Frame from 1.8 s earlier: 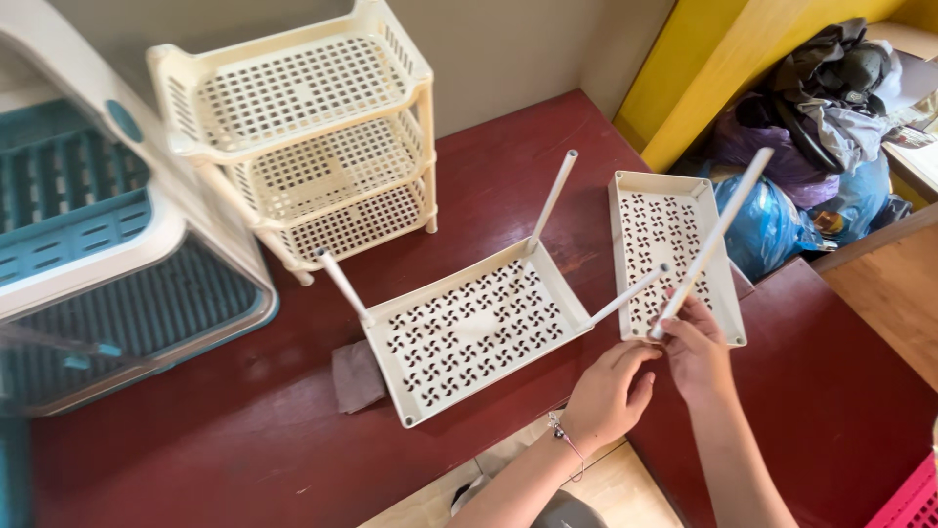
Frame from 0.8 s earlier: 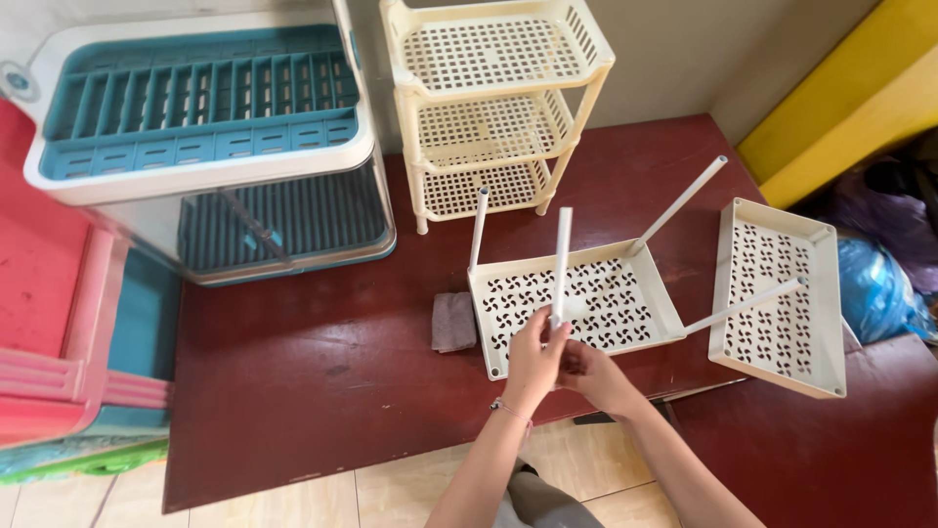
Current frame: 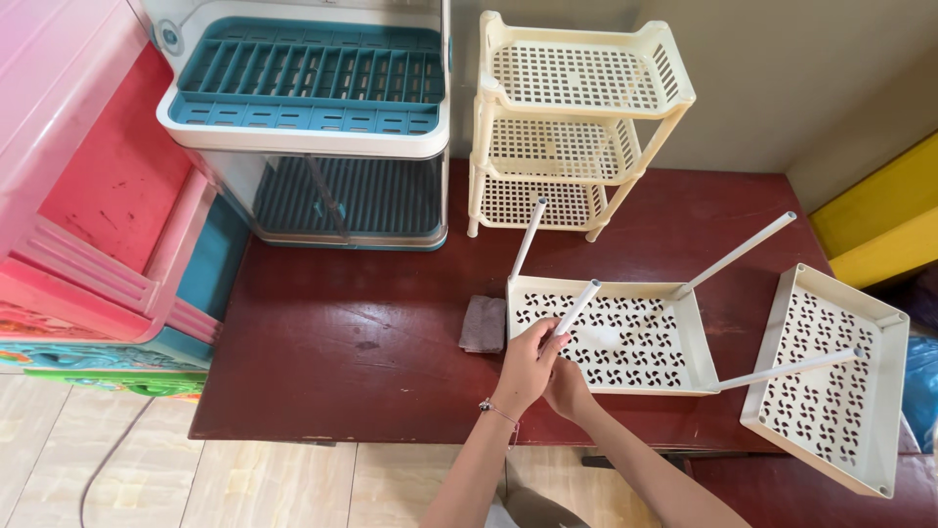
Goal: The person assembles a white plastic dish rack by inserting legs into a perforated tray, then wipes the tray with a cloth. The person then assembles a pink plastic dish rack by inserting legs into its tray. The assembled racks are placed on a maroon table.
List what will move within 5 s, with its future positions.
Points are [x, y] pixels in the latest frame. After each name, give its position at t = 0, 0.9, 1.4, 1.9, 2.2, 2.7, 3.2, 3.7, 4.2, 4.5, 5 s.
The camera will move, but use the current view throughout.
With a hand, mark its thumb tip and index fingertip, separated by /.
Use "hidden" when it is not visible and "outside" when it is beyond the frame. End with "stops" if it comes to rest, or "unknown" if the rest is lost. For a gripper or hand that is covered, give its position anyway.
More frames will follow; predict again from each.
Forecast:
white perforated tray with legs: [608, 337] [613, 328] [607, 321] [612, 323] [614, 323] [610, 320] [611, 316] [612, 302] [632, 311] [623, 312] [595, 317]
white plastic leg tube: [572, 315] [526, 312] [528, 313] [526, 311] [527, 318] [536, 317] [531, 303] [535, 291] [582, 304] [562, 299] [562, 299]
left hand: [566, 336]/[564, 327] [563, 343]/[552, 343] [571, 355]/[555, 352] [564, 352]/[550, 356] [564, 357]/[552, 357] [560, 356]/[551, 345] [579, 349]/[566, 339] [566, 365]/[544, 326] [559, 347]/[534, 322] [612, 375]/[554, 363] [711, 381]/[688, 356]
right hand: [537, 378]/[540, 373] [539, 380]/[539, 370] [538, 381]/[540, 370] [538, 385]/[540, 379] [538, 386]/[540, 379] [537, 384]/[541, 377] [541, 378]/[544, 362] [568, 375]/[564, 355] [624, 369]/[616, 365] [629, 370]/[625, 361] [697, 394]/[691, 369]

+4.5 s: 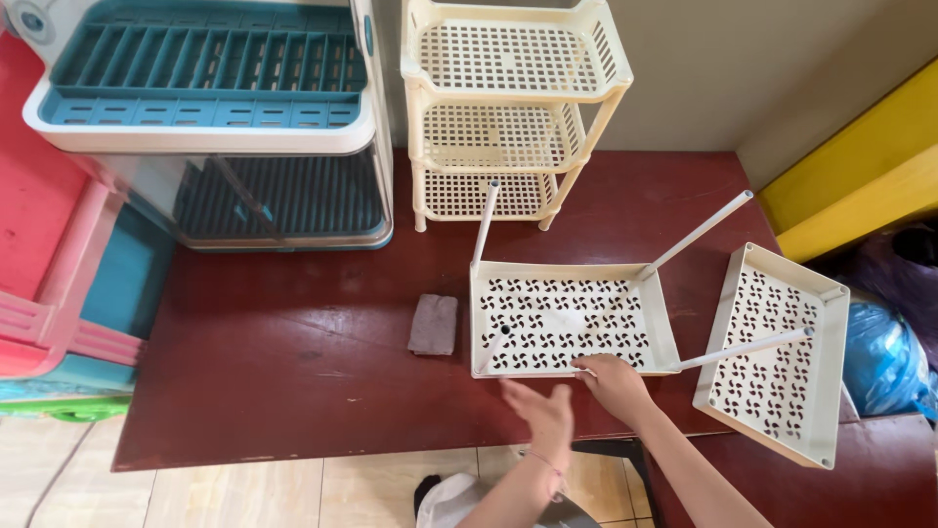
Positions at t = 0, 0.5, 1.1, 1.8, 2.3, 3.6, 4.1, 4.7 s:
white perforated tray with legs: [569, 320] [524, 326] stops
white perforated tray: [772, 352] [772, 352] [755, 347] [769, 341] [852, 408] [639, 266] [587, 258] [592, 248]
left hand: [563, 382]/[504, 374] [660, 385]/[638, 357] [688, 413]/[669, 388] [711, 382]/[686, 352] [770, 402]/[754, 362] [535, 263]/[476, 191] [451, 232]/[425, 180] [462, 219]/[440, 179]
right hand: [580, 376]/[576, 366] [648, 397]/[641, 371] [765, 435]/[772, 415] [792, 458]/[770, 423] [882, 452]/outside [771, 335]/[809, 300] [717, 319]/[743, 302] [718, 312]/[743, 297]

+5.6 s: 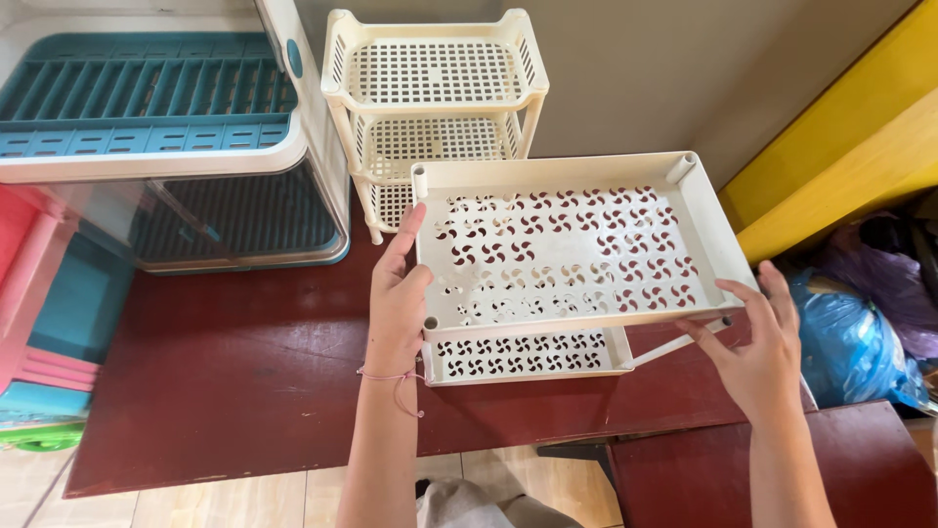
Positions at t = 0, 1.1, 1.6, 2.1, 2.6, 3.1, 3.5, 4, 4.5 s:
white perforated tray: [564, 249] [555, 260] [548, 251] [550, 251] [525, 254] [544, 255] [542, 265] [544, 267] [554, 268]
left hand: [430, 274]/[425, 209] [435, 358]/[452, 301] [450, 358]/[463, 351] [455, 359]/[468, 351] [418, 271]/[423, 261] [441, 222]/[445, 205] [436, 241]/[440, 228] stops
right hand: [687, 320]/[726, 282] [466, 365]/[455, 332] [463, 360]/[453, 329] [465, 361]/[467, 350] [440, 264]/[443, 242] [413, 221]/[417, 166] [426, 245]/[422, 194] [427, 254]/[418, 202] [430, 254]/[426, 202]

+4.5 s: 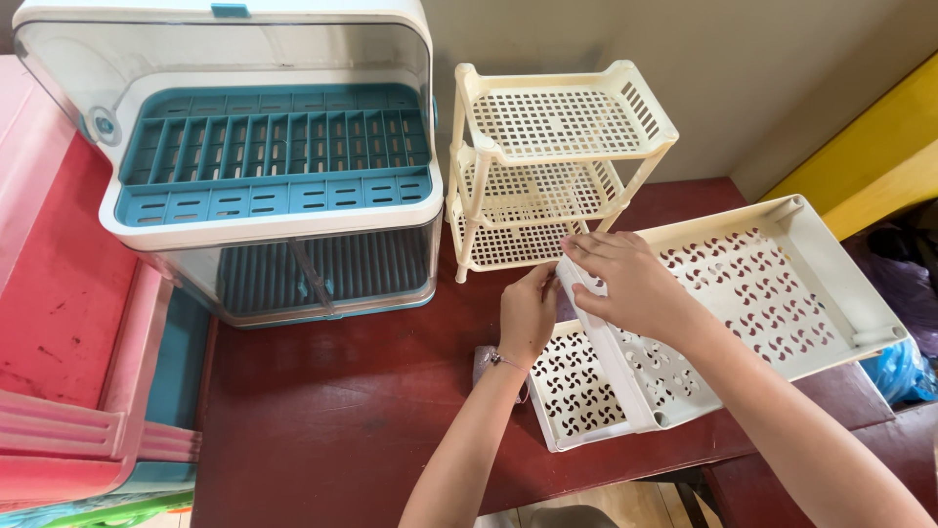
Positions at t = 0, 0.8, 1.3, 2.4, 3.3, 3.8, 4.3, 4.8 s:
white perforated tray: [725, 308] [672, 281] [611, 268] [586, 268] [589, 266] [593, 283] [586, 287] [606, 287]
left hand: [558, 279]/[562, 265] [509, 243]/[515, 225] [558, 258]/[550, 238] [709, 337]/[709, 335] [712, 333]/[708, 334] [725, 375]/[702, 376] [724, 376]/[702, 381] [747, 373]/[722, 376]
right hand: [574, 289]/[566, 239] [700, 282]/[697, 247] [785, 293]/[778, 271] [740, 337]/[719, 323] [764, 302]/[706, 297] [739, 239]/[695, 245] [705, 227]/[680, 228] [732, 215]/[702, 205]

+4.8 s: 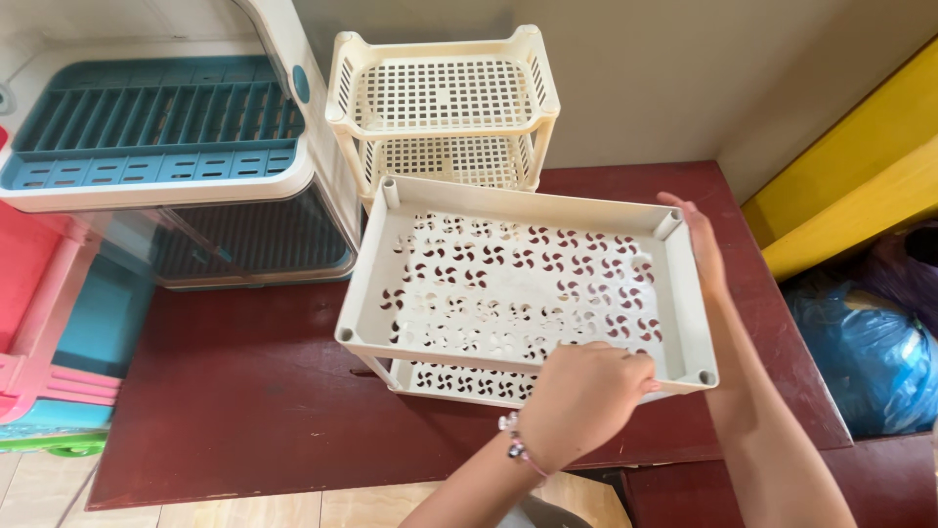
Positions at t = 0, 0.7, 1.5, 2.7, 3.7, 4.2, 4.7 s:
white perforated tray with legs: [472, 378] [508, 376] [549, 392] [481, 370] [470, 390] [513, 413] [511, 414]
white perforated tray: [528, 289] [559, 283] [583, 289] [593, 292] [613, 305] [652, 320] [647, 322]
white plastic leg tube: [375, 368] [428, 380] hidden hidden [467, 441] [538, 480] hidden
left hand: [657, 387]/[633, 389] [637, 369]/[622, 343] [578, 331]/[554, 299] [550, 353]/[538, 327] [462, 269]/[467, 239] [558, 302]/[546, 294] [566, 309]/[571, 273]
right hand: [684, 209]/[658, 197] [709, 274]/[724, 221] [744, 250]/[725, 206] [589, 323]/[586, 278] [652, 305]/[643, 280] [671, 327]/[688, 285] [547, 427]/[516, 374]

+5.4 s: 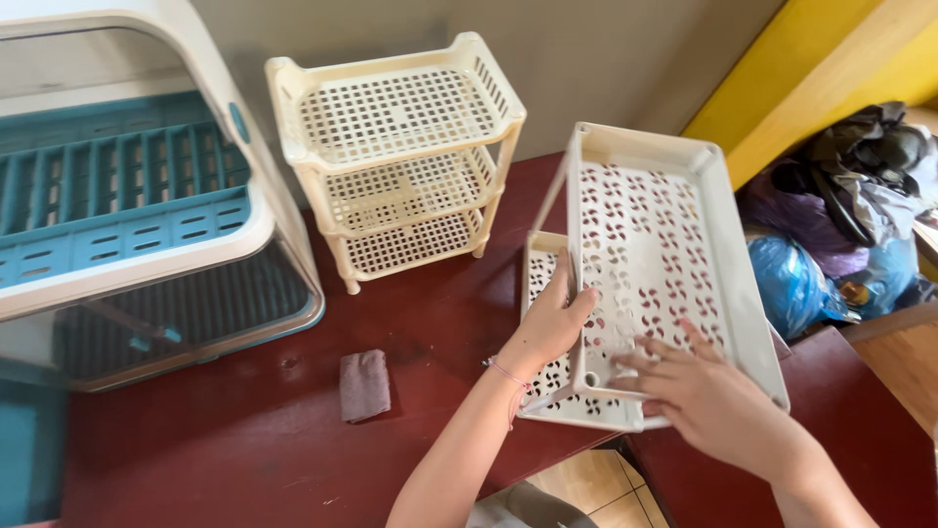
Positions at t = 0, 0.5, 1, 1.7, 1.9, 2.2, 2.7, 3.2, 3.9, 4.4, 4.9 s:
white perforated tray with legs: [564, 345] [581, 323] [608, 320] [545, 343] [584, 335] [584, 335] [584, 335] [584, 335] [586, 339] [578, 359] [549, 385]
white perforated tray: [657, 271] [684, 267] [679, 243] [613, 245] [626, 238] [644, 237] [631, 239] [634, 242] [630, 248] [610, 262] [575, 273]
left hand: [594, 291]/[562, 250] [637, 316]/[584, 249] [605, 255]/[610, 256] [626, 328]/[626, 320] [613, 290]/[582, 284] [593, 270]/[570, 261] [579, 265]/[562, 242] [562, 263]/[528, 255] [478, 204]/[475, 165] [467, 226]/[446, 186] [389, 256]/[382, 229]
right hand: [642, 406]/[603, 380] [650, 381]/[653, 347] [710, 354]/[698, 322] [733, 288]/[706, 283] [687, 261]/[668, 255] [619, 261]/[609, 254] [617, 272]/[603, 252] [641, 280]/[630, 234] [725, 215]/[748, 160] [712, 225]/[713, 169] [670, 233]/[667, 172]

